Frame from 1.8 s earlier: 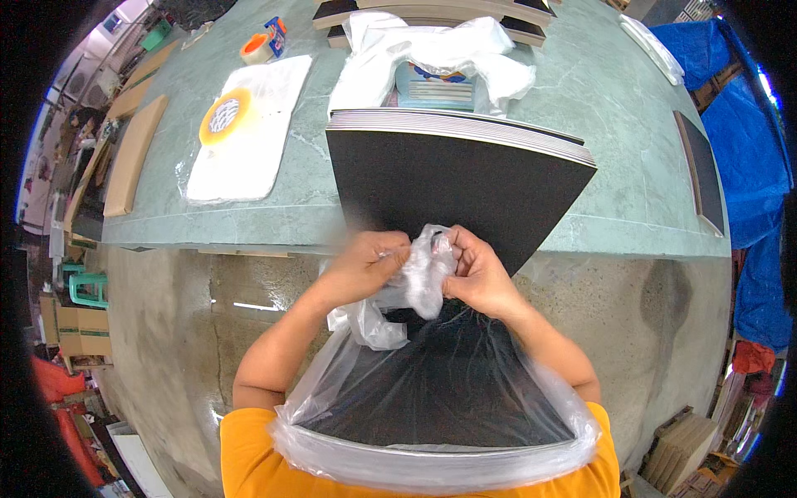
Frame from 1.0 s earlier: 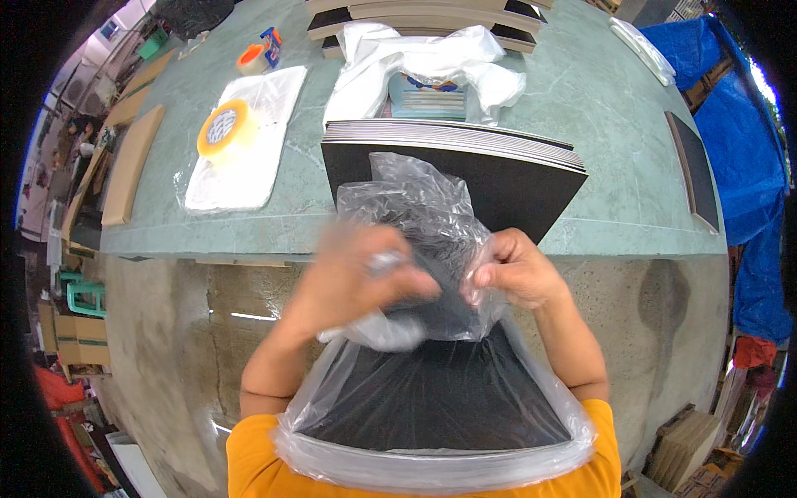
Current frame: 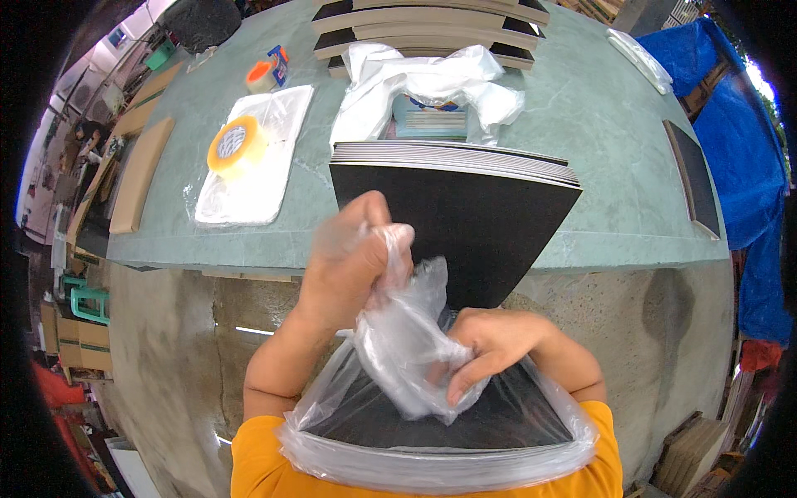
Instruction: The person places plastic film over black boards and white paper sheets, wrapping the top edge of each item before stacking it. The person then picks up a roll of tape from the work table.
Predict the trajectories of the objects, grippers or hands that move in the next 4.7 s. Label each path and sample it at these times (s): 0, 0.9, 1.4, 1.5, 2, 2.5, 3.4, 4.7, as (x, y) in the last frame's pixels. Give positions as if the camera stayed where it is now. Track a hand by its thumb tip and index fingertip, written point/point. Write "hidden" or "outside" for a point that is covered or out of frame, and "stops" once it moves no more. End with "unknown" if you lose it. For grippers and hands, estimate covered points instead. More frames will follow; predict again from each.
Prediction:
black and white board: (451, 227) (451, 227) (451, 227) (451, 227) (434, 242) (443, 304) (433, 398) (438, 393)
bunch of clear plastic bags: (392, 330) (349, 303) (345, 395) (355, 357) (307, 289) (293, 333) (319, 359) (392, 325)
clear plastic bag: (423, 355) (519, 278) (471, 325) (464, 297) (413, 220) (444, 304) (434, 403) (436, 395)
left hand: (391, 240)/(391, 243) (451, 297)/(457, 284) (379, 354)/(384, 340) (383, 349)/(370, 334) (270, 183)/(263, 139) (299, 286)/(314, 269) (360, 325)/(363, 319) (475, 271)/(473, 184)
right hand: (453, 386)/(451, 370) (602, 255)/(601, 209) (514, 353)/(519, 333) (537, 333)/(540, 317) (566, 244)/(561, 190) (562, 296)/(541, 276) (498, 313)/(497, 318) (442, 295)/(434, 271)

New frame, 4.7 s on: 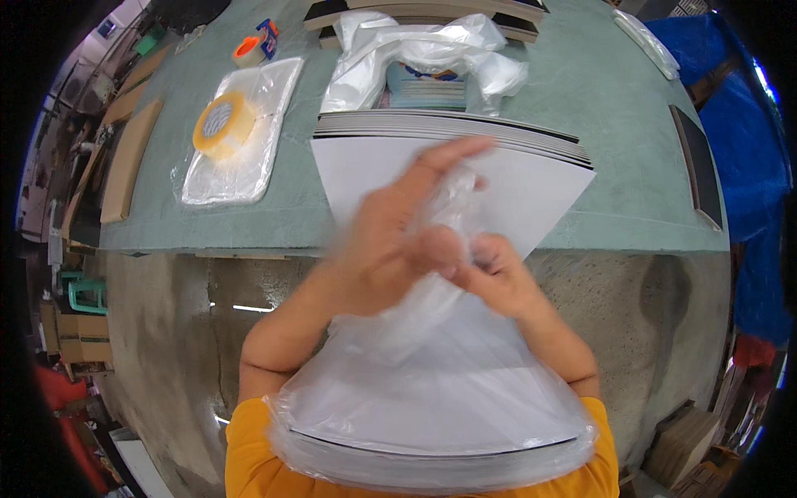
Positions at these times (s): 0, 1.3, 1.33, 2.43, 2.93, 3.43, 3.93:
bunch of clear plastic bags: (386, 317) (238, 278) (247, 272) (292, 255) (315, 351) (295, 375) (268, 295)
clear plastic bag: (448, 237) (471, 267) (472, 268) (486, 308) (463, 351) (468, 335) (478, 275)
left hand: (480, 259)/(478, 159) (206, 239)/(207, 230) (220, 231)/(219, 219) (459, 315)/(457, 305) (366, 336)/(388, 323) (358, 362)/(378, 350) (355, 321)/(364, 309)
right hand: (442, 281)/(433, 253) (593, 263)/(587, 261) (576, 264)/(570, 264) (541, 277)/(525, 264) (573, 370)/(556, 375) (562, 366)/(562, 357) (551, 309)/(550, 291)

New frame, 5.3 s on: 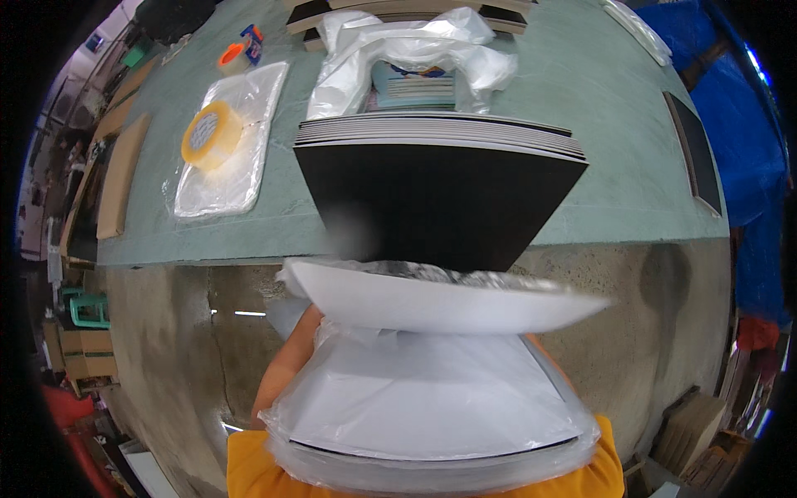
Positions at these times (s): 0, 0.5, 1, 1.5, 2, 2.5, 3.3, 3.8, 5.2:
black and white board: (436, 305) (435, 389) stops
bunch of clear plastic bags: (289, 311) (317, 310) (373, 276) (328, 298) (317, 299) (352, 351) (348, 348) (335, 387) (288, 267)
clear plastic bag: (436, 293) (436, 395) stops
clear plastic bag: hidden hidden hidden (419, 305) (432, 289) (461, 277) (457, 274) (469, 280) (450, 283)
left hand: (364, 306)/(366, 302) (396, 380)/(412, 375) (393, 181)/(394, 167) (386, 237)/(375, 195) (329, 226)/(335, 207) (448, 299)/(430, 295) (397, 276)/(389, 275) (455, 315)/(457, 290) (363, 329)/(355, 318)
right hand: (491, 294)/(489, 291) (477, 384)/(447, 358) (447, 306)/(444, 303) (480, 317)/(465, 289) (510, 304)/(486, 294) (532, 213)/(515, 232) (525, 224)/(512, 251) (495, 313)/(489, 253) (545, 302)/(543, 286)

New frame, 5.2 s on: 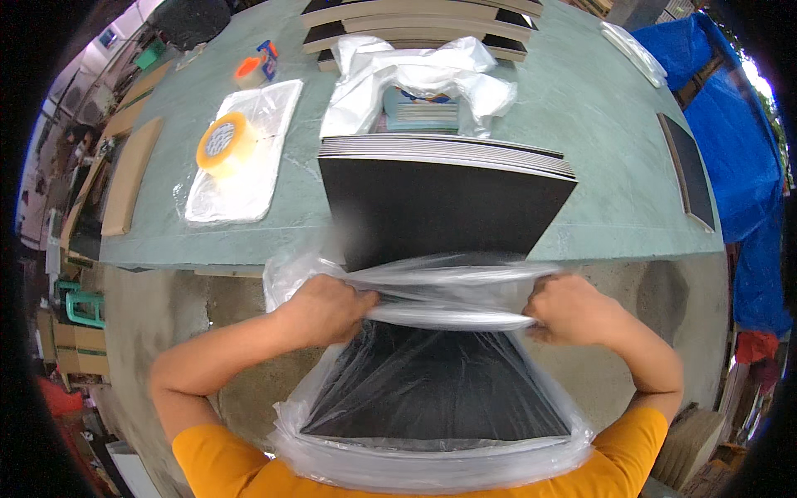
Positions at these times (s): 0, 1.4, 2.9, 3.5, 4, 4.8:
black and white board: (442, 214) (424, 379) (438, 386) stops
bunch of clear plastic bags: (296, 274) (284, 370) (401, 311) (411, 332) (389, 331) (380, 325)
clear plastic bag: (448, 293) (424, 388) (439, 392) stops
clear plastic bag: hidden hidden (486, 222) (469, 267) (446, 289) (440, 295)
left hand: (366, 336)/(358, 325) (326, 352)/(334, 346) (447, 250)/(440, 182) (454, 291)/(450, 243) (379, 281)/(381, 253) (367, 283)/(376, 257)
right hand: (537, 311)/(536, 296) (540, 367)/(534, 368) (458, 285)/(449, 253) (462, 282)/(472, 289) (539, 248)/(529, 266) (536, 239)/(533, 271)

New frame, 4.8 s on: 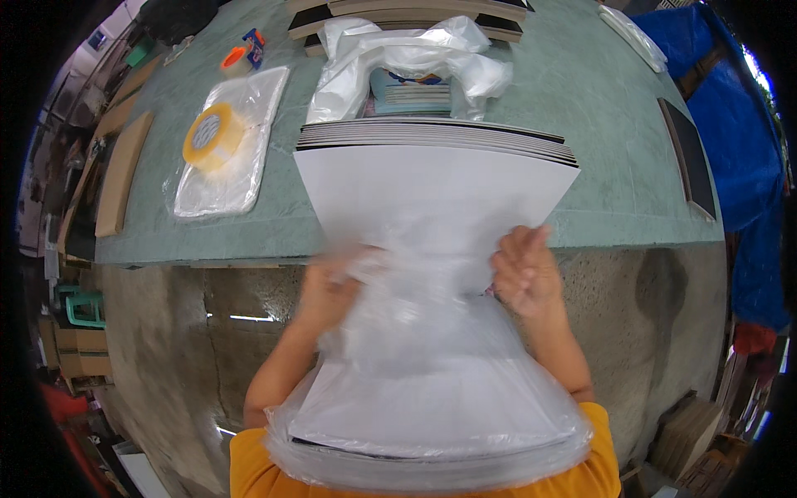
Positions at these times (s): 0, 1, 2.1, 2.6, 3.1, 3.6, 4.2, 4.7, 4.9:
bunch of clear plastic bags: (374, 317) (247, 280) (317, 295) (347, 332) (292, 297) (358, 327) (259, 280) (346, 327) (327, 297)
clear plastic bag: (436, 286) (517, 278) (466, 295) (430, 297) (355, 274) (428, 285) (383, 241) (428, 324) (477, 304)
left hand: (360, 274)/(369, 246) (210, 263)/(202, 246) (450, 295)/(438, 286) (395, 283)/(378, 271) (302, 244)/(295, 243) (411, 282)/(387, 269) (394, 311)/(399, 278) (419, 246)/(398, 245) (431, 255)/(427, 251)
right hand: (537, 228)/(533, 262) (613, 240)/(603, 235) (472, 263)/(467, 273) (461, 256)/(451, 275) (532, 229)/(517, 247) (427, 254)/(427, 256) (475, 295)/(476, 275) (451, 356)/(455, 339) (547, 301)/(529, 293)

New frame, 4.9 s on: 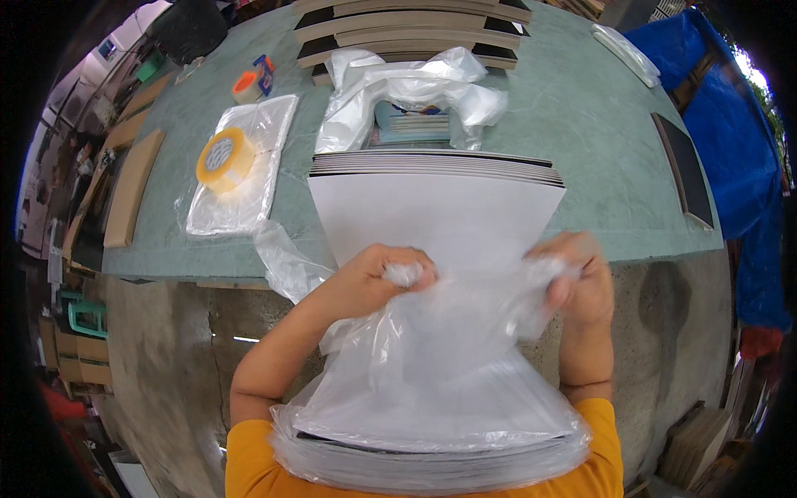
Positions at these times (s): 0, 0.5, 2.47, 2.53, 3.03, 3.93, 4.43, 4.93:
black and white board: (436, 230) (436, 230) (423, 255) (423, 269) (427, 379) (431, 401) stops
bunch of clear plastic bags: (336, 311) (344, 347) (305, 296) (309, 301) (302, 301) (371, 326) (386, 342) (370, 334)
clear plastic bag: (473, 317) (431, 341) (424, 236) (427, 249) (428, 385) (431, 407) stops
clear plastic bag: hidden hidden hidden hidden hidden hidden (462, 291) (445, 319)
left hand: (431, 274)/(428, 271) (415, 307)/(415, 304) (297, 234)/(314, 186) (294, 241)/(303, 203) (360, 315)/(358, 315) (483, 292)/(475, 250) (443, 285)/(445, 266) (438, 283)/(436, 256)
right hand: (534, 311)/(519, 305) (475, 356)/(474, 352) (581, 255)/(568, 210) (577, 268)/(571, 233) (489, 317)/(486, 315) (425, 326)/(422, 313) (464, 284)/(456, 273) (466, 297)/(470, 294)

